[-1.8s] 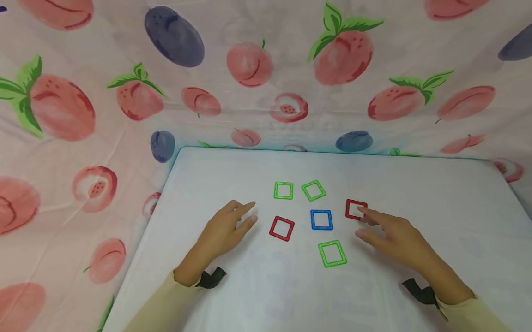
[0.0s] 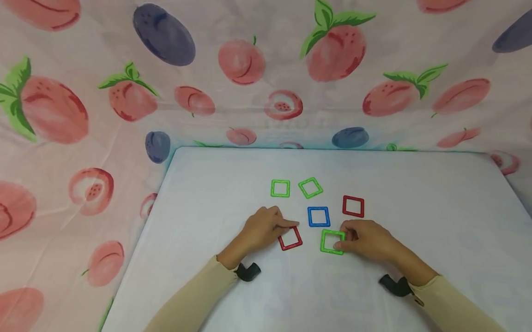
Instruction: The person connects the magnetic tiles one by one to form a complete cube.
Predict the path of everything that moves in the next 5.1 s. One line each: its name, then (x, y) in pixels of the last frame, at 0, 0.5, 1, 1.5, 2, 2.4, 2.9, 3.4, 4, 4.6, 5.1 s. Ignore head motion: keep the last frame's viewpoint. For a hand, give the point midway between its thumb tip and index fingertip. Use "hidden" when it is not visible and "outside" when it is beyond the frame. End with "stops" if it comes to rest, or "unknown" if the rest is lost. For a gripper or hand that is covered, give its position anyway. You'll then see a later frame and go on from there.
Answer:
green square magnetic tile: (332, 242) (336, 245) (328, 245) (320, 240) (315, 242) (312, 240) (311, 240) (308, 233) (306, 230) (305, 229) (302, 228)
left hand: (293, 226) (289, 230) (290, 235) (291, 236) (292, 238) (292, 238) (291, 240) (291, 242) (295, 241) (292, 241) (294, 227)
right hand: (340, 245) (343, 248) (335, 247) (323, 242) (321, 243) (318, 242) (317, 243) (313, 243) (313, 237) (314, 235) (310, 233)

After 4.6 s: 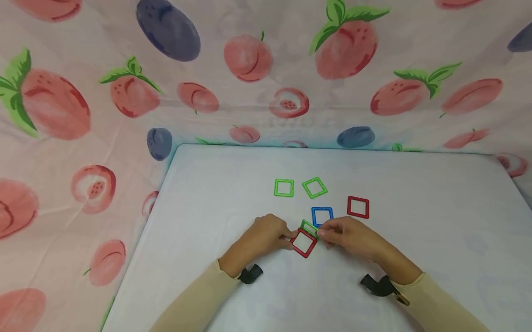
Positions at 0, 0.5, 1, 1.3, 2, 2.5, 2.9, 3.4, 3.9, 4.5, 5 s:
green square magnetic tile: (309, 230) (306, 229) (303, 227) (302, 228) (303, 229) (302, 226) (300, 222) stops
blue square magnetic tile: (322, 217) (322, 217) (322, 217) (322, 217) (322, 218) (323, 220) (324, 219) (327, 215) (321, 222) (320, 222) (315, 226)
left hand: (296, 242) (298, 228) (298, 224) (298, 227) (295, 231) stops
right hand: (318, 236) (314, 234) (312, 231) (311, 229) (325, 221) (329, 231) (329, 232) (331, 227) (327, 231) (323, 231) (322, 231)

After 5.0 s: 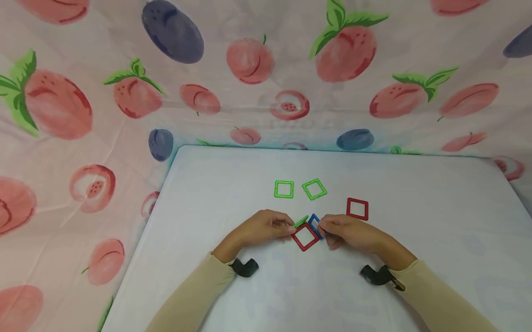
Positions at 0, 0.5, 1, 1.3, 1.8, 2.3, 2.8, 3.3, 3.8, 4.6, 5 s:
green square magnetic tile: (300, 222) (300, 222) (301, 222) (301, 222) (301, 221) (300, 221) (300, 222) (292, 232) stops
blue square magnetic tile: (315, 226) (313, 224) (314, 225) (314, 225) (314, 224) (313, 224) (313, 224) (304, 222) stops
red square magnetic tile: (357, 208) (357, 208) (357, 208) (357, 208) (357, 208) (357, 208) (357, 208) (357, 208) (357, 208) (351, 214) (338, 219)
left hand: (295, 231) (296, 231) (296, 230) (296, 229) (296, 230) (295, 229) (295, 231) (299, 219) stops
right hand: (322, 231) (320, 234) (321, 232) (320, 234) (321, 236) (320, 235) (320, 232) (313, 224) (316, 217) (354, 226) (342, 231)

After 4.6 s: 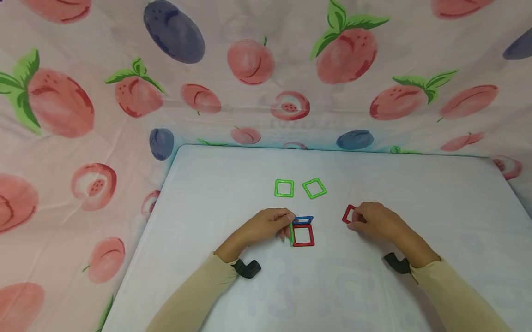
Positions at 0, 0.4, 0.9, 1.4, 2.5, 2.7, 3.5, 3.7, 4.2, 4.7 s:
red square magnetic tile: (350, 215) (337, 220) (322, 226) (318, 232) (314, 230) (314, 225) stops
green square magnetic tile: (314, 188) (314, 188) (314, 188) (314, 188) (314, 188) (314, 188) (314, 188) (314, 188) (314, 189) (329, 205)
right hand: (353, 227) (341, 231) (323, 234) (318, 234) (316, 234) (316, 229) (319, 223) (320, 211) (319, 199) (332, 214)

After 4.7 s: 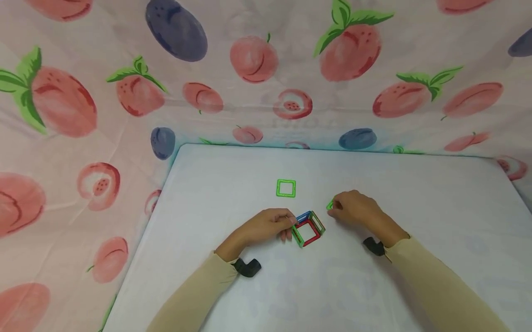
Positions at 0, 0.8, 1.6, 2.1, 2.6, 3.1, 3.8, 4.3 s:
blue square magnetic tile: (303, 219) (300, 217) (300, 219) (295, 223) (294, 223) stops
red square magnetic tile: (318, 222) (315, 218) (314, 219) (306, 216) stops
green square magnetic tile: (332, 205) (335, 234) (322, 236) (317, 232) (316, 230) stops
left hand: (297, 225) (298, 227) (297, 228) (295, 236) (296, 235) (295, 221) (303, 216) (303, 214)
right hand: (334, 214) (335, 232) (321, 232) (315, 228) (313, 227) (314, 214) (313, 217) (310, 223)

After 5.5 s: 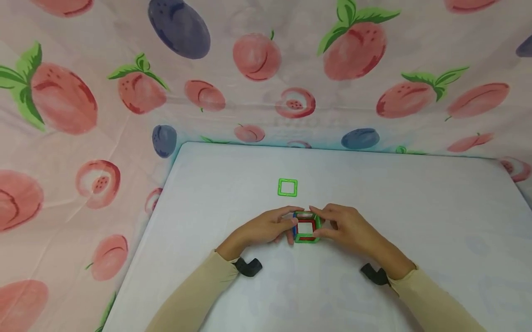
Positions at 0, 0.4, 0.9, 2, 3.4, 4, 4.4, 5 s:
green square magnetic tile: (288, 187) (288, 187) (288, 187) (301, 181) (307, 222) stops
right hand: (313, 223) (313, 219) (302, 184) (310, 185) (317, 212) (310, 235) (309, 235) (310, 227)

